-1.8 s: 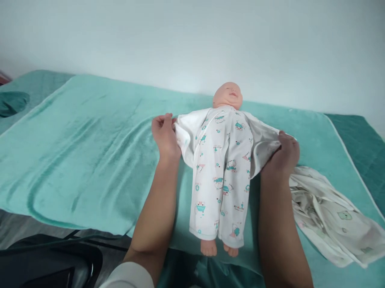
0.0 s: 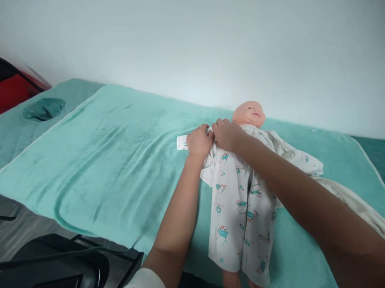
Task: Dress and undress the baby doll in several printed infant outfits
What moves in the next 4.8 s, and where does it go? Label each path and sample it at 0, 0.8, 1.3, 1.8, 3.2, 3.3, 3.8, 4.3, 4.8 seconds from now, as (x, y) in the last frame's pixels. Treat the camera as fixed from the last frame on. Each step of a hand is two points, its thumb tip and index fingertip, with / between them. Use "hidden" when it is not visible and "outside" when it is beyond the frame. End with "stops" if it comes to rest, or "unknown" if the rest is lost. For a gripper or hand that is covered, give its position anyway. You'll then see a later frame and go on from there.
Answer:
baby doll: (245, 152) (245, 155) (261, 161) (259, 164) (271, 162) (271, 162) (250, 159) (244, 152) (236, 150)
white shirt with teal print: (208, 164) (211, 163) (220, 161) (219, 162) (277, 168) (278, 171) (274, 167) (273, 175) (270, 169)
left hand: (209, 131)/(209, 128) (208, 133)/(210, 127) (199, 138)/(203, 132) (200, 140)/(204, 134) (249, 152)/(251, 145) (282, 158)/(280, 151) (279, 156)/(273, 145) (282, 150)/(277, 149) (273, 149)/(273, 146)
right hand: (219, 136)/(216, 132) (217, 141)/(217, 135) (235, 136)/(233, 130) (231, 139)/(230, 133) (287, 152)/(282, 141) (285, 151)/(282, 141) (292, 151)/(288, 143) (288, 149)/(284, 146) (293, 151)/(287, 145)

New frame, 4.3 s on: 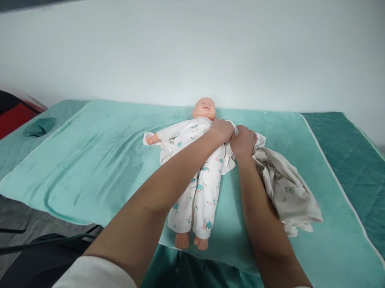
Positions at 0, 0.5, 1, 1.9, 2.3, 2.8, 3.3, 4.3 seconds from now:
baby doll: (200, 139) (192, 138) (191, 136) (190, 138) (187, 134) stops
white pants with teal print: (197, 184) (197, 184) (197, 184) (197, 184) (191, 174) (189, 179) (190, 180) (193, 191)
white shirt with teal print: (229, 157) (225, 152) (225, 148) (227, 154) (236, 138) stops
left hand: (229, 133)/(228, 133) (222, 133)/(225, 131) (219, 128)/(224, 126) (226, 134)/(225, 127) (184, 124)/(187, 121) (192, 134)/(186, 134) (193, 136)/(191, 134) (178, 168)/(175, 172)
right hand: (234, 132)/(234, 130) (238, 132)/(237, 129) (243, 133)/(240, 126) (249, 131)/(250, 117) (211, 133)/(211, 126) (198, 136)/(203, 123) (192, 147)/(200, 138) (207, 155)/(216, 164)

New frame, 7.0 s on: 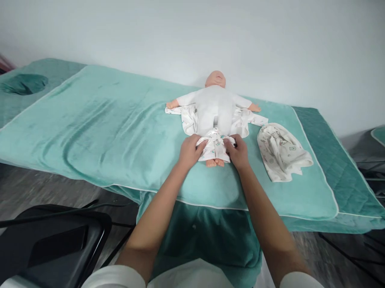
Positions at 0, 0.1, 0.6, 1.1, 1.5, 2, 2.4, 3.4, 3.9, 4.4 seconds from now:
white pants with teal print: (214, 146) (213, 146) (213, 147) (216, 152) (207, 174) (209, 169) (213, 183) (186, 134) (181, 160) (181, 160)
left hand: (205, 141)/(202, 145) (204, 140)/(202, 144) (204, 141)/(200, 146) (209, 169)/(204, 157) (188, 190)/(186, 189) (164, 167)/(140, 175) (153, 182)/(122, 167) (177, 135)/(174, 125) (202, 122)/(200, 117) (205, 92)/(207, 100)
right hand: (225, 140)/(228, 143) (224, 140)/(228, 145) (215, 171)/(225, 149) (218, 167)/(227, 158) (228, 204)/(229, 190) unknown

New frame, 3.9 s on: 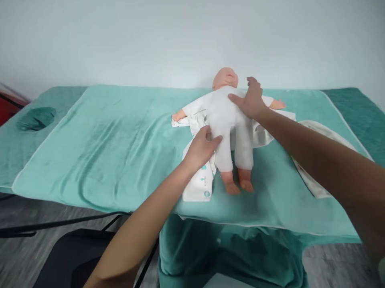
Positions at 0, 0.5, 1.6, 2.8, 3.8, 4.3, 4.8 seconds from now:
baby doll: (229, 112) (222, 105) (139, 105) stops
white pants with teal print: (200, 174) (200, 174) (200, 174) hidden (69, 281) outside outside
white shirt with teal print: (262, 133) (262, 133) (262, 133) outside outside outside outside
left hand: (218, 136)/(214, 129) (218, 101)/(219, 107) (116, 110)/(114, 109) (74, 263)/(15, 282) (58, 283)/(53, 281) outside/(93, 265) outside/(98, 261)
right hand: (228, 96)/(241, 78) (220, 79)/(226, 82) (181, 83)/(189, 96) (152, 262)/(165, 222) (211, 189)/(204, 178) (222, 190)/(215, 182) (224, 185)/(217, 182)

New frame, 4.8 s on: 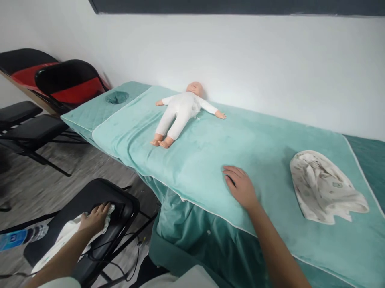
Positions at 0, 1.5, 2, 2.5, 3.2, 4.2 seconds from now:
white pants with teal print: (70, 234) (99, 216) stops
white shirt with teal print: (53, 253) (73, 223) (73, 223) (73, 223) hidden hidden
cream printed shirt: (314, 182) (220, 171) (221, 173) (222, 169) (231, 172) (241, 164)
cream printed pants: (336, 189) (257, 177) (255, 175) (270, 170) (372, 235) hidden
left hand: (98, 220)/(112, 206) (209, 155)/(215, 151) (207, 151)/(216, 150) (202, 149)/(214, 148) (215, 146)/(215, 145) (198, 127)/(209, 122)
right hand: (226, 177)/(221, 174) (215, 171)/(216, 164) (215, 159)/(223, 143) (287, 151)/(276, 150) (329, 199)/(342, 190) (316, 164)/(297, 148)

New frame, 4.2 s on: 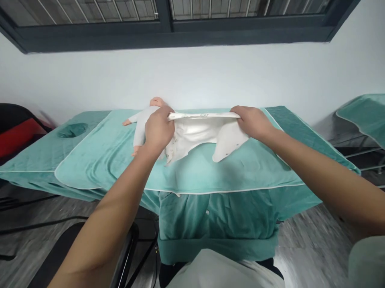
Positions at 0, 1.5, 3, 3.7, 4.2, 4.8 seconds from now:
cream printed shirt: (203, 133) (206, 137) (210, 136) stops
left hand: (169, 120)/(175, 115) (198, 126)/(194, 120) (198, 146)/(202, 147) (199, 145)/(203, 146) (198, 146)/(202, 144) (177, 140)/(172, 135)
right hand: (239, 119)/(230, 115) (211, 127)/(214, 121) (233, 143)/(229, 145) (246, 128)/(247, 122) (226, 132)/(227, 126) (184, 125)/(187, 122)

